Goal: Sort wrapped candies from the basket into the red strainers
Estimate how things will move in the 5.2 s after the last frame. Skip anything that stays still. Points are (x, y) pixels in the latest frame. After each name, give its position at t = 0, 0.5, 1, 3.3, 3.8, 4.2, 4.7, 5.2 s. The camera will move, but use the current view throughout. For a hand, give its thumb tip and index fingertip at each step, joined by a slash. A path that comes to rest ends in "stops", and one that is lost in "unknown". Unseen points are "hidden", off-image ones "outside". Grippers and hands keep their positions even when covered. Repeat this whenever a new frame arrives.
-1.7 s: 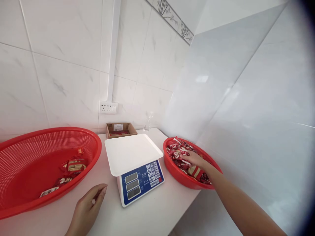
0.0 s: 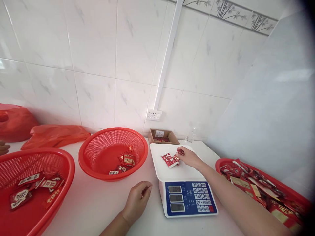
dark red wrapped candy: (181, 152) (183, 160) (182, 170) stops
right hand: (177, 154)/(177, 152) (178, 161)/(177, 150) (181, 163)/(178, 154) unknown

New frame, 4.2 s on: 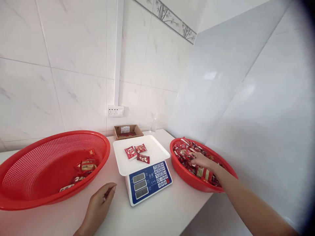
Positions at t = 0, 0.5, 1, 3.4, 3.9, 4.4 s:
right hand: (191, 163)/(187, 156) (189, 161)/(187, 155) (190, 153)/(189, 149) unknown

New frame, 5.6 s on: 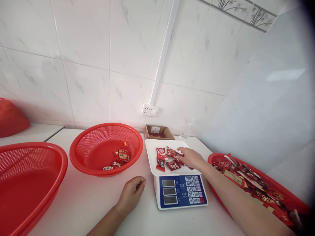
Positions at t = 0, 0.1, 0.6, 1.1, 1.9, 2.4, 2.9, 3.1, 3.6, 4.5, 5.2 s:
red plastic strainer: (107, 149) (107, 149) (107, 149) (107, 149) (107, 149) (112, 149) (109, 176) (84, 223) outside stops
red plastic strainer: (26, 184) (26, 184) (26, 184) (26, 184) (26, 184) (26, 184) (26, 184) (26, 184) (105, 156) (108, 157) (108, 157)
dark red wrapped candy: (179, 159) (179, 156) (176, 162) (173, 163) hidden hidden hidden hidden hidden hidden hidden
left hand: (145, 182)/(146, 186) (145, 182)/(146, 186) (145, 181)/(146, 186) (145, 182)/(146, 186) (125, 188)/(130, 181) (82, 157)/(65, 151) (65, 169)/(66, 143) (47, 178)/(67, 148) (49, 169)/(72, 167) (138, 158)/(130, 141) (150, 211)/(152, 193)
right hand: (177, 156)/(176, 153) (177, 158)/(176, 156) (179, 161)/(176, 159) (213, 165)/(209, 162) (158, 158)/(157, 152) (158, 159)/(157, 153) (157, 161)/(157, 154) (157, 160)/(157, 152) (158, 157)/(157, 151) (130, 142)/(130, 139) (193, 191)/(187, 185)

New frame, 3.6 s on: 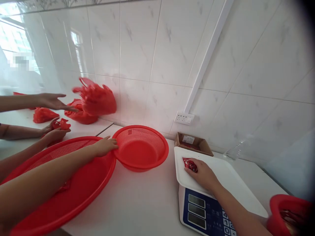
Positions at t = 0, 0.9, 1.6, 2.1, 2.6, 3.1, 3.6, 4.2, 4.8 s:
dark red wrapped candy: hidden hidden hidden hidden hidden hidden (242, 180) (204, 177) (202, 174)
red wrapped candy: hidden hidden hidden hidden hidden hidden (255, 199) (226, 185) (210, 183)
left hand: (107, 148)/(118, 151) (165, 159)/(160, 142) (171, 215)/(175, 199) (160, 169)/(166, 168) (203, 214)/(207, 204) (212, 218)/(218, 213) (206, 211)/(214, 207) (207, 194)/(210, 185) (217, 190)/(217, 179)
right hand: (187, 167)/(187, 161) (160, 144)/(161, 141) (227, 218)/(221, 210) unknown

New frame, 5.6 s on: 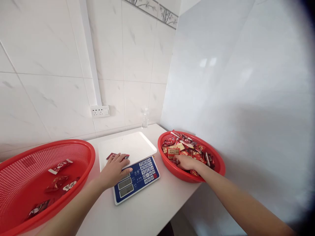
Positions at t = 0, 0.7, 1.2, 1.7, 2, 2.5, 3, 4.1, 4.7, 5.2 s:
red and gold snack packet: hidden hidden hidden hidden (173, 138) (122, 157) (126, 150) (129, 153) stops
left hand: (132, 168)/(131, 166) (128, 170)/(128, 159) (128, 175)/(130, 164) (127, 177)/(129, 166) (122, 179)/(125, 167) (120, 161)/(113, 148) (111, 156)/(111, 150) (122, 164)/(124, 160) (115, 176)/(117, 168) (115, 178)/(118, 172)
right hand: (179, 167)/(173, 163) (178, 146)/(174, 142) (170, 160)/(164, 151) (172, 151)/(166, 149) (173, 137)/(169, 137) (127, 151)/(125, 149) (127, 149)/(127, 147) (175, 166)/(172, 166) (178, 150)/(180, 151) (170, 142)/(172, 145)

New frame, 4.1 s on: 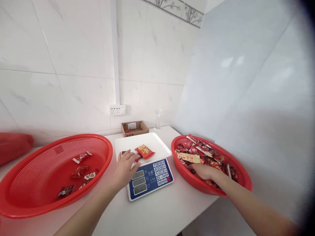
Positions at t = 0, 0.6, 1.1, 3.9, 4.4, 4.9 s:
left hand: (139, 162)/(141, 159) (133, 172)/(135, 165) (133, 175)/(136, 169) (126, 193)/(131, 186) (124, 193)/(130, 186) (123, 192)/(129, 185)
right hand: (191, 172)/(188, 172) (196, 156)/(197, 157) (189, 146)/(190, 150) unknown

